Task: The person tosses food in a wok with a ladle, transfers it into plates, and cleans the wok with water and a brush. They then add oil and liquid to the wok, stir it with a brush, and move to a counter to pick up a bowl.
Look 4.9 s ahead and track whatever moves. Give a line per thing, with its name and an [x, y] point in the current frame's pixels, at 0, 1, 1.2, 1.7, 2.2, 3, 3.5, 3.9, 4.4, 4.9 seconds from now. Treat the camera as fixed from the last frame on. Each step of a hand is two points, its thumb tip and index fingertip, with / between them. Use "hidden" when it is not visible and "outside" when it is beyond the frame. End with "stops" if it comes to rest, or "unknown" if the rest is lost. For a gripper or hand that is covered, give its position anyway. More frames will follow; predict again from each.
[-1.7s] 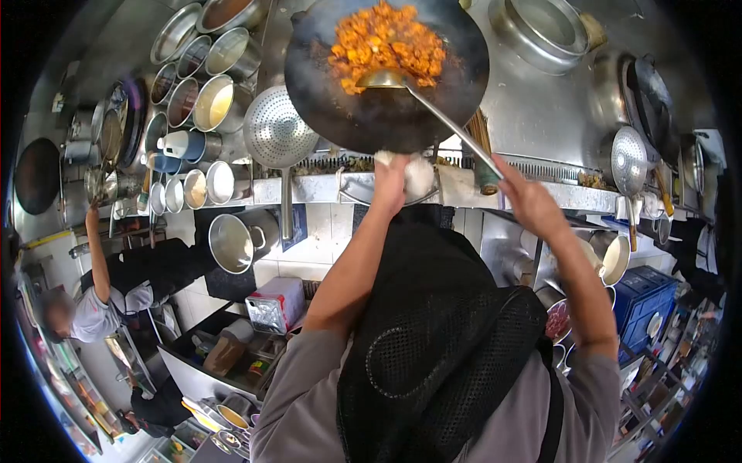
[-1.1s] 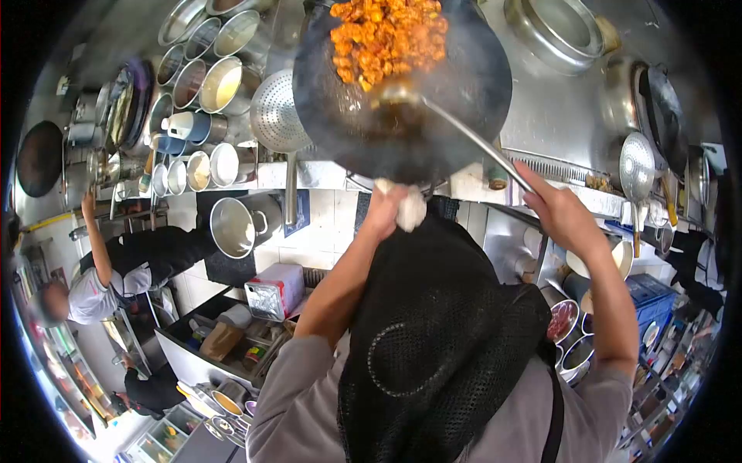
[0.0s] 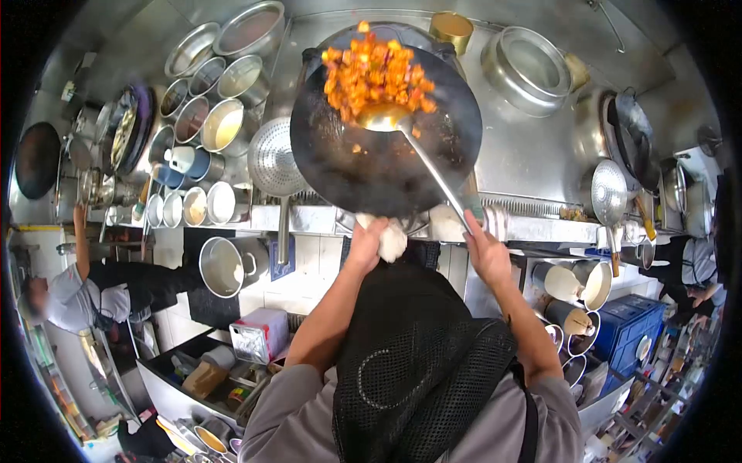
black wok: [386, 127] [375, 82] [375, 83] [375, 83] [379, 85] [390, 127] [387, 110] [384, 118] [383, 120] [379, 103]
long metal ladle: [424, 160] [392, 93] [406, 118] [476, 113] [460, 117] [438, 175] [426, 156] [441, 151] [439, 162] [419, 162]
white cloth: [391, 240] [382, 167] [385, 166] [388, 167] [389, 170] [396, 237] [400, 217] [388, 176] [379, 182] [383, 190]
left hand: [384, 211]/[381, 202] [375, 147]/[374, 143] [376, 148]/[374, 145] [379, 148]/[379, 143] [383, 148]/[385, 147] [390, 209]/[388, 199] [391, 196]/[392, 190] [378, 152]/[384, 153] [369, 157]/[377, 158] [375, 169]/[374, 165]
right hand: [467, 234]/[470, 209] [427, 135]/[426, 113] [469, 159]/[456, 137] [545, 162]/[530, 136] [490, 190]/[494, 168] [498, 235]/[494, 208] [480, 217]/[477, 191] [512, 197]/[502, 169] [517, 211]/[504, 186] [466, 248]/[471, 218]

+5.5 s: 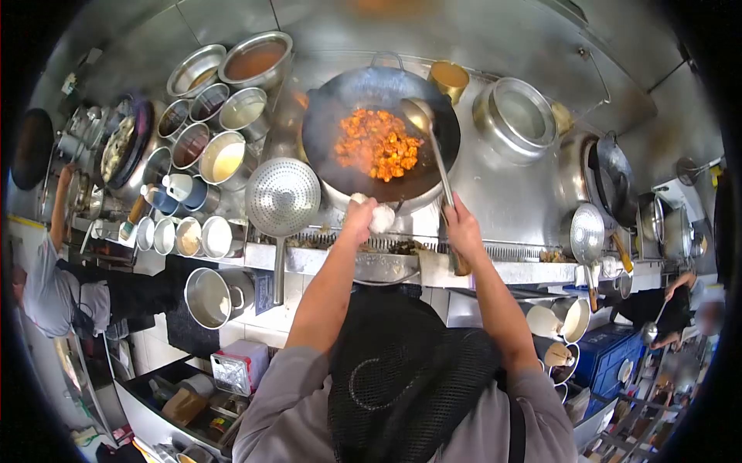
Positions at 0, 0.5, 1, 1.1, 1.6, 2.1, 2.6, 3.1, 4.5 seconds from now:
black wok: [380, 134] [375, 135] [379, 134] [378, 135] [389, 163] [389, 172] [390, 172] [381, 137] [388, 170]
long metal ladle: [439, 164] [432, 180] [428, 156] [438, 166] [442, 213] [436, 207] [436, 192] [456, 186] [425, 220]
white cloth: [380, 216] [383, 216] [383, 217] [387, 219] [403, 252] [396, 274] [399, 280] [373, 205] [396, 264]
left hand: [374, 197]/[372, 194] [379, 197]/[377, 193] [380, 198]/[383, 193] [380, 199]/[381, 194] [391, 231]/[392, 228] [383, 249]/[383, 242] [394, 259]/[391, 247] [384, 201]/[379, 201] [390, 249]/[388, 241]
right hand: [449, 206]/[456, 190] [497, 222]/[486, 200] [470, 208]/[469, 189] [469, 228]/[472, 206] [499, 260]/[493, 238] [490, 249]/[485, 230] [483, 245]/[479, 220] [488, 248]/[488, 227] [472, 276]/[468, 253]

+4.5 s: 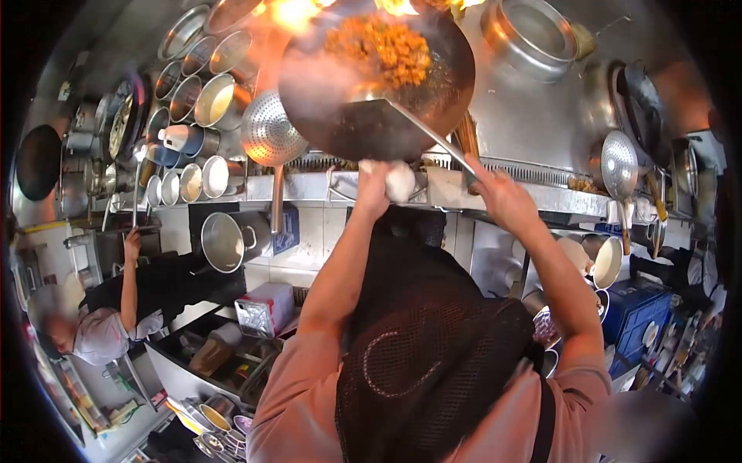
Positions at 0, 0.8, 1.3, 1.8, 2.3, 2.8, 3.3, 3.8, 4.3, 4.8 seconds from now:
black wok: [378, 79] [374, 86] [377, 86] [362, 56] [383, 90] [412, 70] [470, 117] [480, 327] [430, 426] [431, 435]
long metal ladle: [420, 125] [426, 107] [426, 104] [444, 39] [412, 131] [484, 116] [479, 204] [402, 452] [324, 457] [331, 437]
white cloth: [398, 181] [394, 159] [396, 197] [381, 186] [366, 199] [375, 180] [357, 186] [379, 270] [389, 373] [422, 376]
left hand: [388, 163]/[387, 155] [378, 137]/[382, 135] [381, 172]/[379, 167] [366, 154]/[355, 137] [361, 176]/[358, 159] [374, 158]/[376, 143] [375, 163]/[386, 156] [396, 275]/[399, 274] [407, 383]/[406, 382] [434, 388]/[434, 390]
right hand: [482, 190]/[475, 162] [507, 166]/[487, 132] [492, 160]/[483, 132] [462, 139]/[480, 101] [444, 155]/[429, 154] [493, 161]/[493, 143] [455, 267]/[470, 237] [353, 459]/[382, 445] [315, 440]/[313, 447] [318, 405]/[316, 424]

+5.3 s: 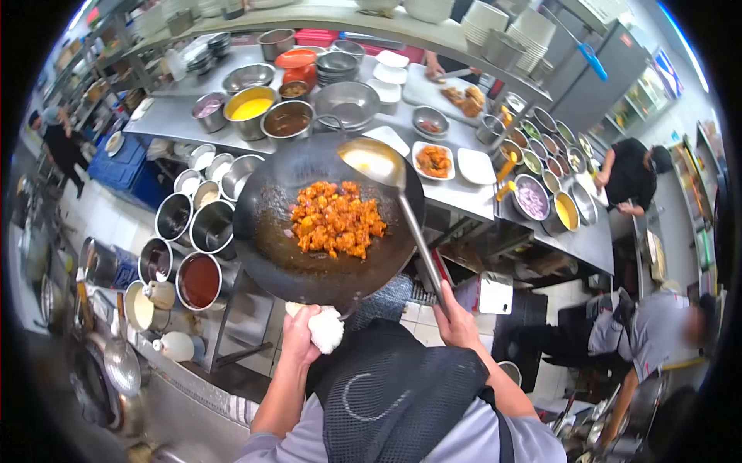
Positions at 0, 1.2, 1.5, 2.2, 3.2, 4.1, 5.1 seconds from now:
black wok: [329, 220] [376, 250] [358, 239] [301, 239] [333, 219] [353, 258] [332, 248]
long metal ladle: [415, 231] [418, 285] [434, 253] [405, 186] [420, 211] [398, 292] [418, 237]
white cloth: [325, 329] [392, 346] [372, 333] [330, 335] [353, 313] [391, 348] [352, 335]
left hand: [316, 296]/[323, 295] [379, 331]/[369, 319] [362, 316]/[359, 311] [318, 318]/[311, 307] [342, 315]/[347, 314] [377, 332]/[360, 321] [339, 313]/[342, 311]
right hand: [436, 304]/[446, 275] [459, 296]/[440, 292] [471, 277]/[450, 270] [412, 229]/[420, 205] [447, 285]/[452, 254] [439, 309]/[422, 300] [453, 267]/[440, 251]

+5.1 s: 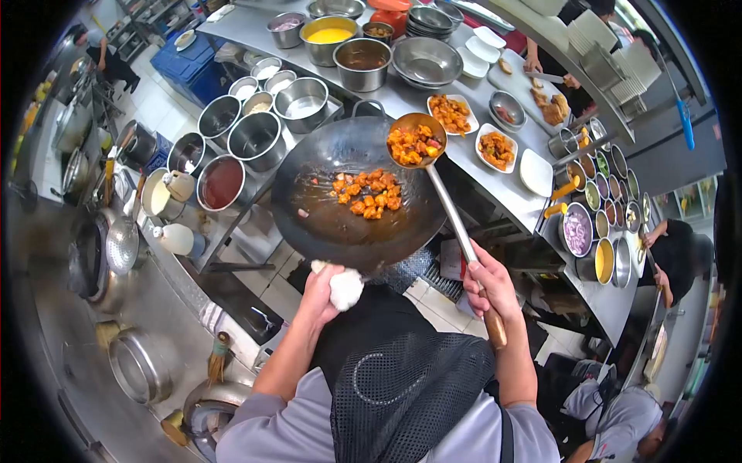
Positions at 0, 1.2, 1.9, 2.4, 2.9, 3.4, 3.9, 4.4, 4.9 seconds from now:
black wok: [359, 192] [370, 223] [373, 177] [366, 179] [365, 203] [360, 237] [353, 201] [379, 217] [353, 186]
long metal ladle: [451, 214] [396, 258] [530, 208] [543, 216] [437, 232] [449, 206] [392, 243] [500, 243] [544, 209]
white cloth: [344, 287] [355, 319] [325, 283] [326, 286] [329, 309] [352, 328] [358, 317] [337, 313] [308, 289]
left hand: [340, 259]/[344, 259] [350, 298]/[348, 287] [326, 259]/[327, 250] [323, 261]/[325, 254] [330, 283]/[333, 277] [344, 307]/[347, 306] [350, 296]/[332, 276] [338, 293]/[339, 281] [309, 266]/[310, 259]
right hand: [472, 261]/[467, 239] [429, 287]/[417, 273] [513, 236]/[527, 224] [521, 256]/[540, 242] [446, 302]/[464, 278] [457, 286]/[472, 255] [426, 288]/[416, 263] [514, 291]/[504, 270] [527, 237]/[539, 229]

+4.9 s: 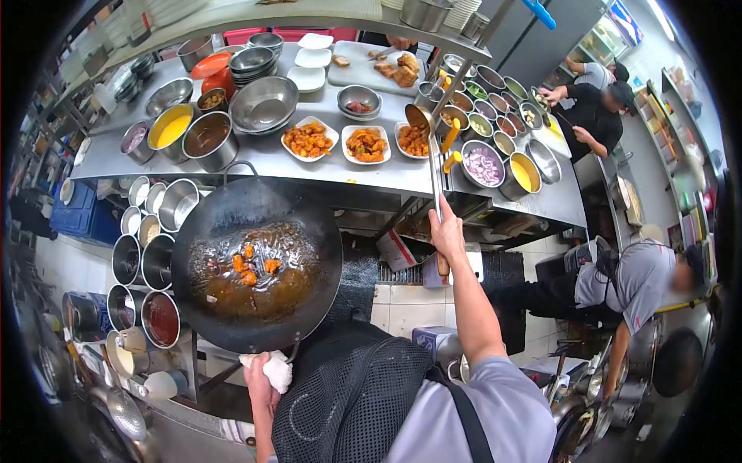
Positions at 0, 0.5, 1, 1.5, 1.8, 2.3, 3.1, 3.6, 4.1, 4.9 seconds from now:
black wok: [256, 265] [249, 239] [241, 223] [227, 228] [231, 206] [263, 174] [264, 166] [268, 148] [278, 128] [270, 140]
long metal ladle: [435, 174] [440, 169] [333, 201] [325, 228] [345, 180] [369, 162] [369, 137] [376, 148] [431, 123] [365, 103]
white cloth: [277, 370] [266, 358] [269, 332] [262, 331] [276, 315] [320, 266] [321, 253] [324, 234] [333, 212] [325, 231]
left hand: [264, 352]/[263, 345] [250, 336]/[247, 330] [254, 310]/[254, 307] [246, 311]/[244, 308] [258, 297]/[253, 289] [296, 253]/[296, 250] [296, 239]/[296, 237] [300, 219]/[300, 218] [308, 196]/[305, 195] [301, 215]/[302, 212]
right hand: [433, 208]/[442, 193] [440, 211]/[449, 193] [367, 255]/[366, 225] [403, 249]/[373, 234] [409, 219]/[393, 194] [439, 178]/[419, 161] [438, 138]/[415, 129] [453, 147]/[426, 137] [496, 138]/[477, 125] [418, 132]/[405, 112]

